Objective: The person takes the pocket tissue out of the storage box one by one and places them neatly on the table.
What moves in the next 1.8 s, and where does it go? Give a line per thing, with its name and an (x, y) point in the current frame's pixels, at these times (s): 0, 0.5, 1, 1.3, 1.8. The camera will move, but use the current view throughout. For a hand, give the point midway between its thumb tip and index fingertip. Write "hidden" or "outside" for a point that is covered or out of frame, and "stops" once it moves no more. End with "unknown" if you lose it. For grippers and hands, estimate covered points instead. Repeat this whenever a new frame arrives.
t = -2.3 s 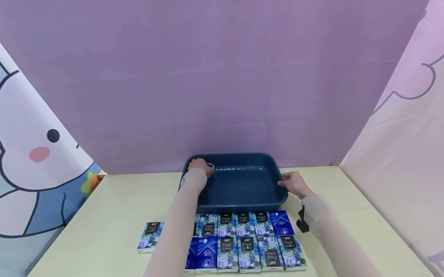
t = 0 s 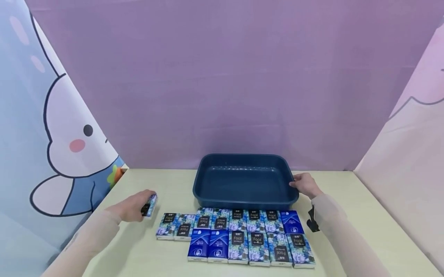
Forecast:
blue floral pocket tissue pack: (148, 205) (146, 222) (152, 225) stops
left hand: (149, 205) (144, 221) (150, 224) (153, 224) (154, 225)

